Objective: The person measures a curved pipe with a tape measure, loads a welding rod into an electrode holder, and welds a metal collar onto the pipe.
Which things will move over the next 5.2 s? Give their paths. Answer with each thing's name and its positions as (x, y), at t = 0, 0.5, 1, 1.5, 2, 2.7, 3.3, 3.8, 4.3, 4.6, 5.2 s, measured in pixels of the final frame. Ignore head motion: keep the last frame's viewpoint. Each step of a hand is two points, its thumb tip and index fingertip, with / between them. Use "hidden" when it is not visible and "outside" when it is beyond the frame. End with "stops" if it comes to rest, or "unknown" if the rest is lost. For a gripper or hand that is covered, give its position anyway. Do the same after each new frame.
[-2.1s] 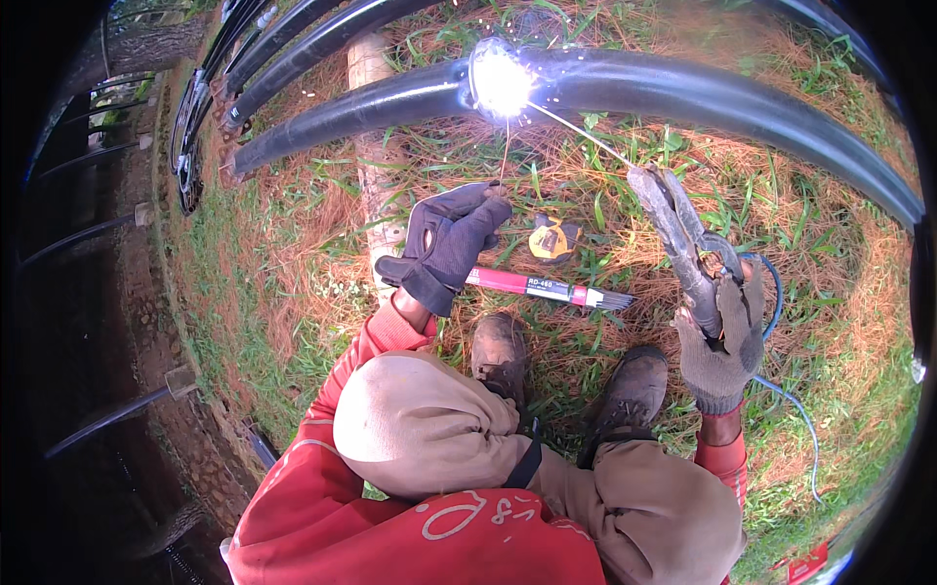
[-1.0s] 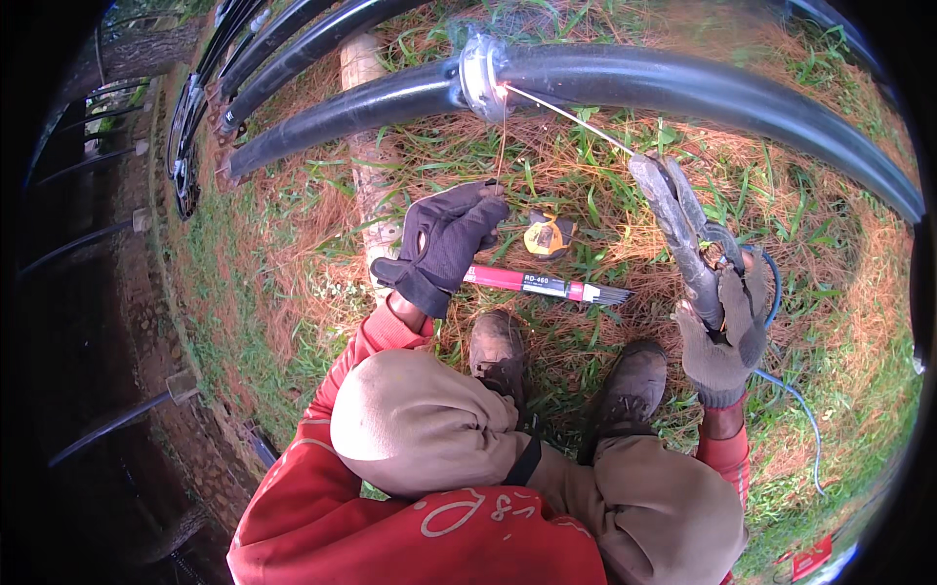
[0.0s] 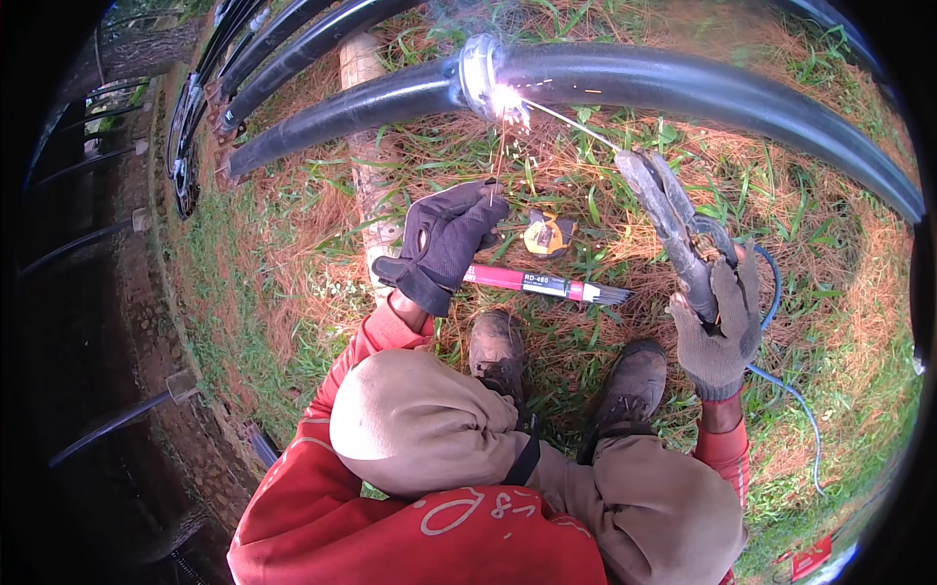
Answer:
worn electrode holder clamp: (671, 234) (697, 237) (687, 242) (719, 233) (832, 115) hidden (756, 24) (723, 51) (701, 59) stops
light grey coated welding electrode: (570, 123) (586, 109) (577, 118) (602, 103) outside outside (608, 13) (586, 33) (570, 40) stops
thin bare metal filler rod: (499, 149) (505, 149) (507, 149) (513, 143) (353, 67) (245, 124) (373, 36) outside (487, 16) stops
left hand: (497, 200)/(500, 195) (498, 205)/(502, 203) (498, 207)/(503, 214) (493, 204)/(498, 200) (351, 123)/(358, 105) (243, 162)/(244, 148) (337, 62)/(341, 54) (447, 5)/outside (463, 30)/(469, 20) stops
right hand: (682, 302)/(718, 260) (695, 307)/(736, 271) (689, 310)/(727, 274) (705, 307)/(744, 264) (844, 204)/(863, 155) unknown

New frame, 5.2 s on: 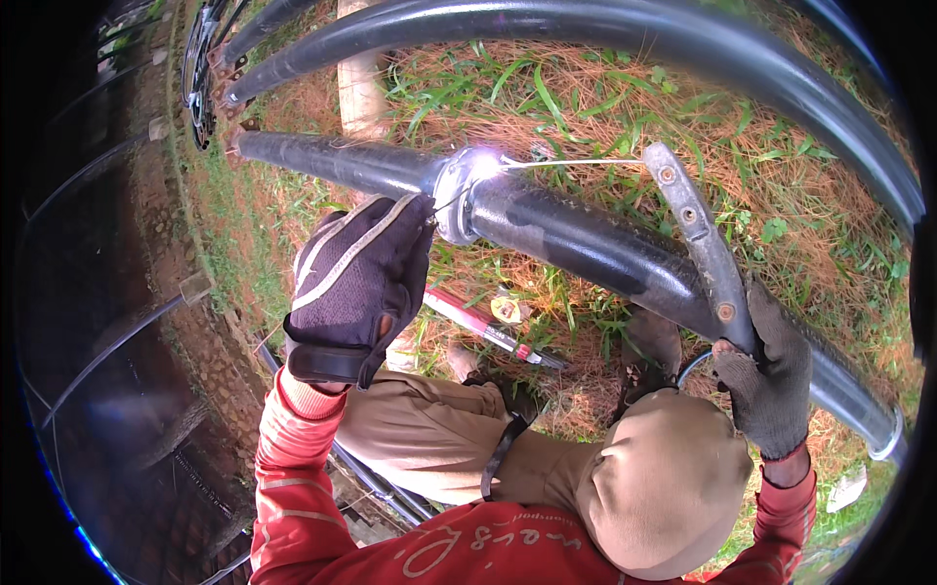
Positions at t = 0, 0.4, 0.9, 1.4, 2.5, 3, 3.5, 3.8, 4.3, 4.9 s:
left hand: (423, 234)/(428, 205) (426, 227)/(429, 201) (418, 220)/(428, 194) (418, 218)/(428, 194) (435, 223)/(433, 210) (426, 230)/(436, 198) (434, 223)/(434, 203) stops
right hand: (726, 354)/(745, 285) (726, 362)/(762, 289) (719, 372)/(752, 297) (716, 371)/(748, 300) (713, 372)/(749, 301) (712, 368)/(746, 297) (719, 366)/(754, 297) (712, 367)/(747, 296) (709, 366)/(746, 294) (717, 367)/(752, 298)

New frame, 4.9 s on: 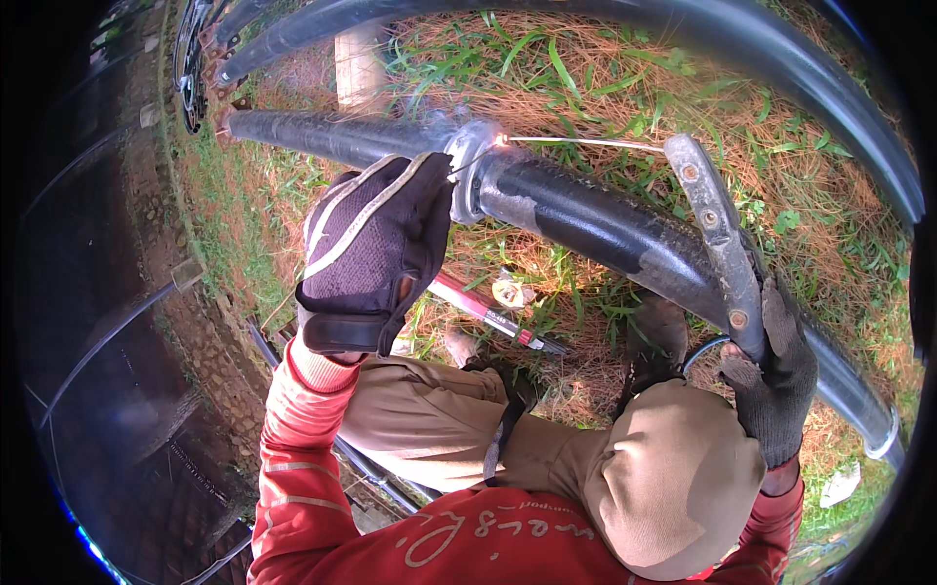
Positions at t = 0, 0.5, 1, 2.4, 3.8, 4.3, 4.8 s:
worn electrode holder clamp: (720, 244) (720, 245) (717, 245) (725, 249) (838, 318) (862, 405) (827, 333)
light grey coated welding electrode: (586, 140) (585, 143) (587, 145) (599, 147) hidden hidden (817, 106)
thin bare metal filler rod: (466, 164) (470, 164) (463, 168) (430, 129) (315, 137) (320, 169) hidden
black pipe with silver collar: (593, 221) (593, 221) (593, 221) (593, 221) (617, 223) (599, 258) (589, 277)
left hand: (444, 193)/(443, 176) (446, 194)/(447, 176) (429, 191)/(446, 162) (389, 177)/(379, 146) (373, 102)/(385, 117) (363, 141)/(344, 175) (368, 152)/(392, 163)
right hand: (732, 359)/(768, 289) (728, 361)/(766, 289) (726, 359)/(762, 287) (732, 359)/(768, 295) (797, 363)/(808, 314) (820, 422)/(851, 364) (761, 403)/(803, 328)

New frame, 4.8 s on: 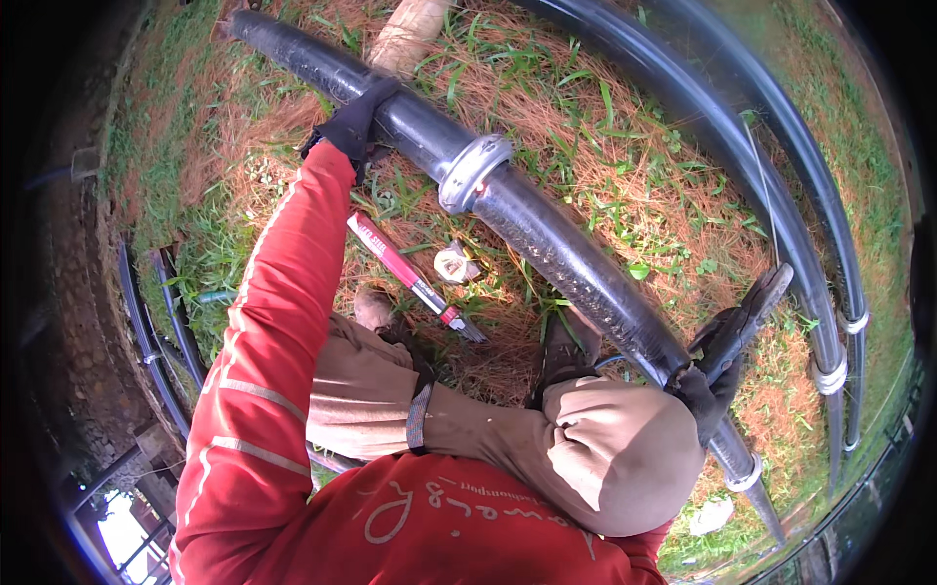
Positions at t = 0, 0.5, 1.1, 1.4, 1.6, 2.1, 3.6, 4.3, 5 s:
worn electrode holder clamp: (744, 325) (703, 320) (692, 315) (691, 323) (692, 321) (699, 307) (674, 280) (658, 289) (645, 281)
light grey coated welding electrode: (764, 190) (685, 198) (667, 200) (667, 208) (669, 204) (660, 188) (592, 172) (574, 184) (559, 185)
thin bare metal filler rod: hidden hidden hidden hidden hidden hidden (431, 109) (477, 178) (488, 174)
black pipe with silver collar: (564, 256) (546, 271) (541, 270) (540, 272) (535, 271) (556, 239) (571, 243) stops
left hand: (398, 79)/(399, 104) (371, 115)/(352, 153) (392, 95)/(371, 117) (391, 103)/(380, 118) (379, 103)/(382, 119) (406, 73)/(402, 92) (393, 125)/(393, 105) (448, 198)/(460, 177) (446, 215)/(474, 184)
right hand: (695, 373)/(722, 325) (662, 374)/(682, 345) (655, 371)/(673, 342) (652, 381)/(670, 347) (652, 379)/(668, 347) (658, 368)/(680, 332) (652, 340)/(691, 307) (651, 347)/(690, 310) (650, 338)/(681, 302)

